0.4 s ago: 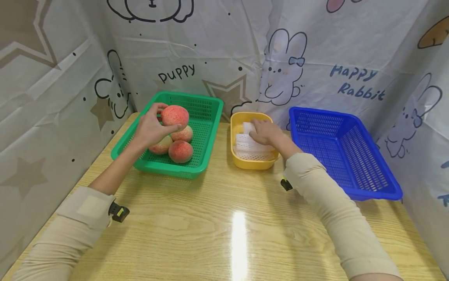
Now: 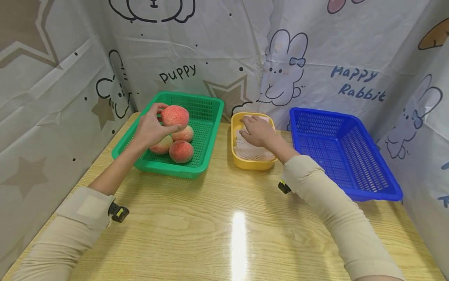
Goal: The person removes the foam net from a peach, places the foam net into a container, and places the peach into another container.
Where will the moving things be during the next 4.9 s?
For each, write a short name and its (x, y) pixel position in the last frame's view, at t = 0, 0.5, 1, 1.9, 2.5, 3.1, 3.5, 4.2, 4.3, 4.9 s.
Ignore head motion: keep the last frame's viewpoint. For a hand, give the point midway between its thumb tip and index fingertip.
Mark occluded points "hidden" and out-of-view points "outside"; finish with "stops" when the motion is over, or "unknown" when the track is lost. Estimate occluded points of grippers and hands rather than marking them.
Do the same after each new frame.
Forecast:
red peach: (175, 117) (177, 118) (181, 120) (191, 124) (196, 128) (200, 130) (199, 131) stops
left hand: (172, 117) (174, 118) (178, 120) (188, 123) (194, 127) (197, 129) (196, 130) stops
right hand: (235, 127) (213, 134) (205, 149) (205, 154) (206, 155) (204, 156) stops

